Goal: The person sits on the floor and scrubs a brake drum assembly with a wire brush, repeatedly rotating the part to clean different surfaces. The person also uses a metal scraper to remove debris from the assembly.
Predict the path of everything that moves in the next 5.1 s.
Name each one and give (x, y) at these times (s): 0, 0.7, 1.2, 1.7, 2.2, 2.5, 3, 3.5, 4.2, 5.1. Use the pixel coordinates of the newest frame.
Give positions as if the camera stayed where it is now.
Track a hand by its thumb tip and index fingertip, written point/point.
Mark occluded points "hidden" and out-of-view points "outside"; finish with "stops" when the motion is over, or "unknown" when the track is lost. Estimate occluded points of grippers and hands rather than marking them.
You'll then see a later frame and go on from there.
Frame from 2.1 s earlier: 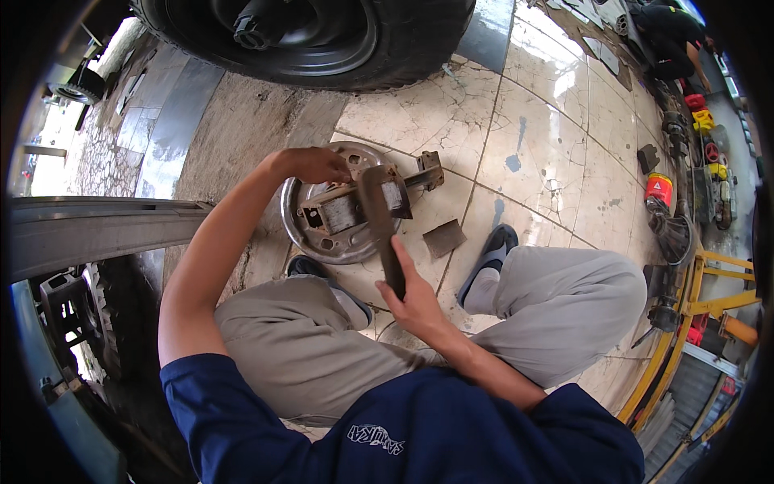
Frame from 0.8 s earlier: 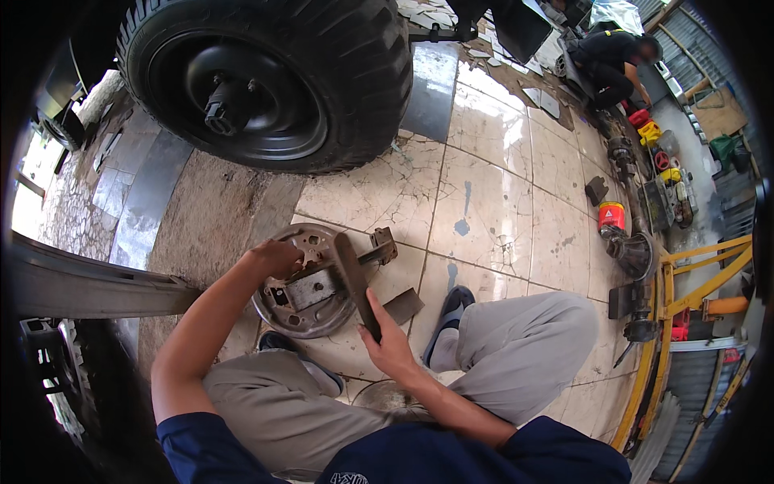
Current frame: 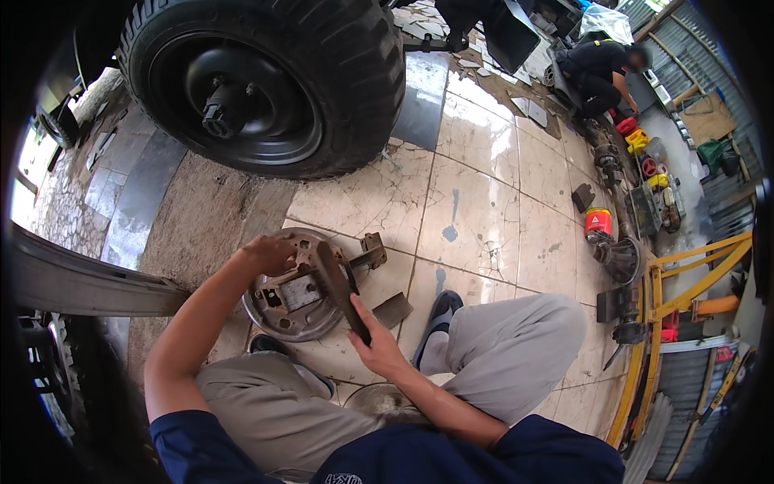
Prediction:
wooden-handled wire brush: (342, 290) (355, 285) (343, 288) (328, 299) (340, 295) (330, 298) (340, 296) (350, 288) (341, 297) (352, 287)
left hand: (292, 266)/(289, 260) (294, 264)/(291, 257) (300, 265)/(303, 260) (299, 262)/(298, 260) (298, 265)/(298, 259) (299, 264)/(298, 259) (300, 263)/(300, 258) (302, 243)/(299, 256) (308, 240)/(299, 261) (308, 265)/(298, 261)

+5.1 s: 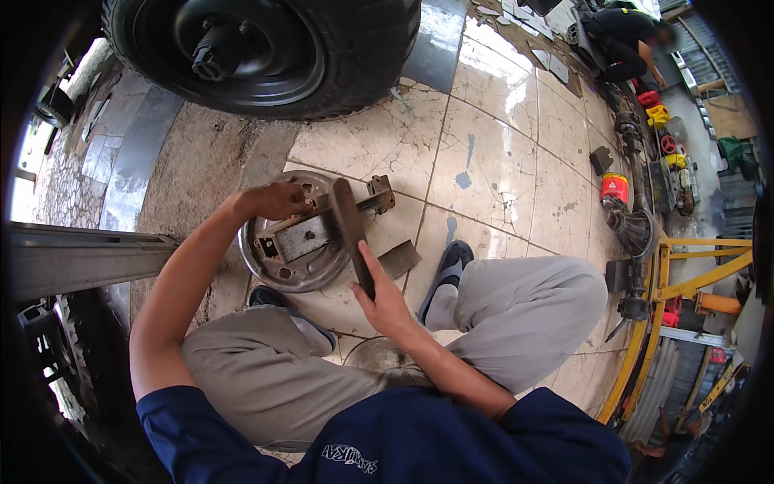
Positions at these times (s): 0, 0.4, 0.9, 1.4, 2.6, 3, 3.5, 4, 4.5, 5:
wooden-handled wire brush: (354, 236) (335, 256) (328, 249) (347, 237) (325, 251) (345, 246) (337, 248) (350, 232) (350, 233) (336, 243)
left hand: (308, 212)/(298, 208) (308, 211)/(288, 210) (294, 213)/(293, 211) (290, 211)/(287, 210) (298, 212)/(291, 213) (298, 206)/(287, 212) (300, 208)/(285, 213) (308, 209)/(290, 214) (301, 211)/(296, 209) (293, 211)/(297, 208)
right hand: (347, 293)/(358, 247) (341, 305)/(347, 260) (344, 301)/(347, 257) (350, 288)/(378, 240) (341, 295)/(352, 261) (344, 297)/(359, 259) (343, 296)/(356, 272) (356, 284)/(371, 259) (352, 286)/(365, 249) (347, 295)/(353, 255)

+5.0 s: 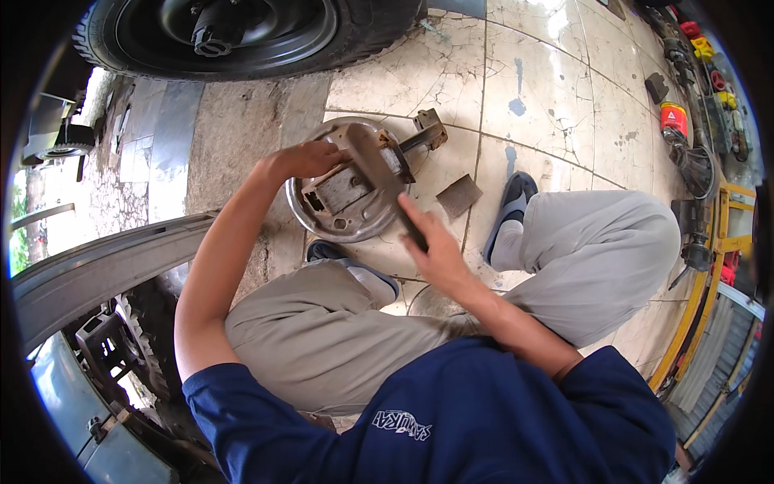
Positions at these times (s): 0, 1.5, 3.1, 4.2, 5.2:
wooden-handled wire brush: (387, 184) (402, 151) (374, 146) (367, 139) (364, 139)
left hand: (339, 157)/(344, 154) (337, 149)/(319, 145) (307, 204)/(315, 180) (311, 192)/(329, 172) (306, 195)/(322, 172)
right hand: (404, 238)/(405, 194) (456, 165)/(427, 135) (418, 158)/(391, 139) (418, 144)/(422, 143) (406, 141)/(408, 129)

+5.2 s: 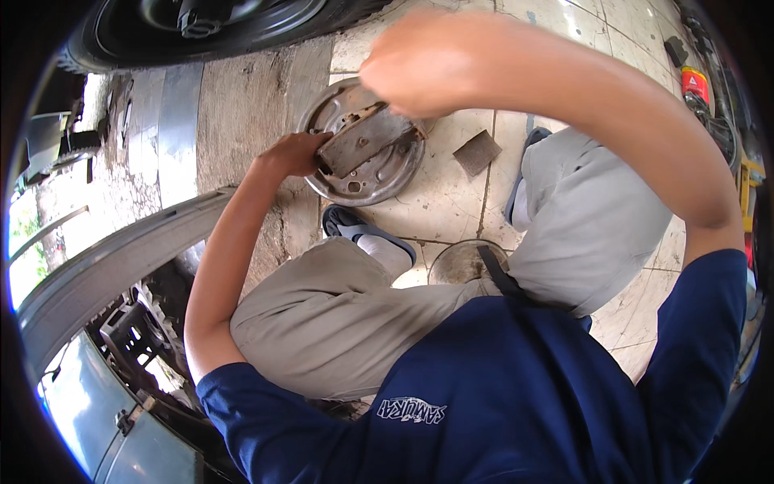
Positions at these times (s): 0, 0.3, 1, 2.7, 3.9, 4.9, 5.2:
wooden-handled wire brush: (366, 97) (356, 102) (369, 98) (370, 111) (364, 108) (365, 103) (383, 106)
left hand: (316, 161)/(331, 136) (314, 161)/(330, 134) (309, 159)/(331, 127) (326, 166)/(331, 159) (324, 166)/(327, 148) (323, 168)/(339, 138) (330, 167)/(341, 142)
right hand: (412, 95)/(414, 83) (395, 107)/(403, 94) (420, 108)/(416, 103) (400, 121)/(387, 106) (398, 135)/(407, 132) (403, 129)/(399, 122) (419, 123)/(404, 105)

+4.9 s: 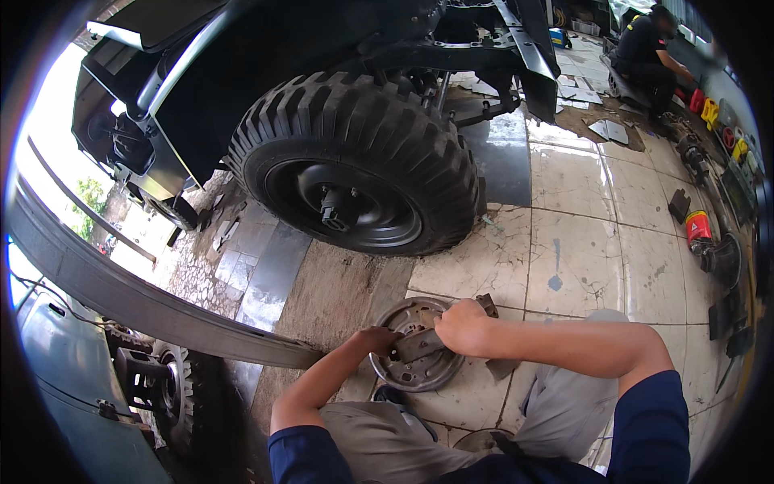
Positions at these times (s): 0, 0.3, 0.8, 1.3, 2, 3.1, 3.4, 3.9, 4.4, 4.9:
wooden-handled wire brush: (432, 317) (443, 322) (447, 323) (440, 317) (439, 318) (443, 322) (443, 319) (447, 320) (441, 319) (451, 317)
right hand: (452, 338)/(451, 333) (462, 335)/(455, 323) (473, 338)/(452, 319) (460, 335)/(442, 317) (464, 334)/(446, 317) (465, 339)/(449, 319) (461, 331)/(447, 313) (474, 329)/(460, 312) (466, 328)/(453, 310) (471, 332)/(456, 313)

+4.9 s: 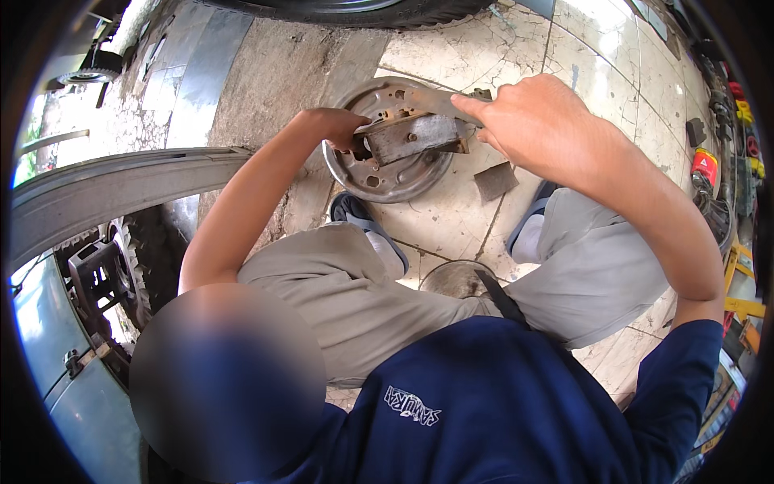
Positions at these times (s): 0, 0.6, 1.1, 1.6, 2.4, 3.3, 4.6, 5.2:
left hand: (358, 160)/(371, 131) (351, 154)/(367, 128) (348, 151)/(367, 128) (342, 147)/(363, 128) (348, 153)/(366, 135) (350, 157)/(362, 134) (351, 152)/(368, 126) (341, 151)/(365, 128)
right hand: (486, 135)/(462, 101) (500, 134)/(456, 102) (488, 129)/(450, 101) (498, 130)/(461, 108) (501, 144)/(467, 110) (508, 152)/(464, 111) (499, 131)/(480, 97) (475, 133)/(450, 102)

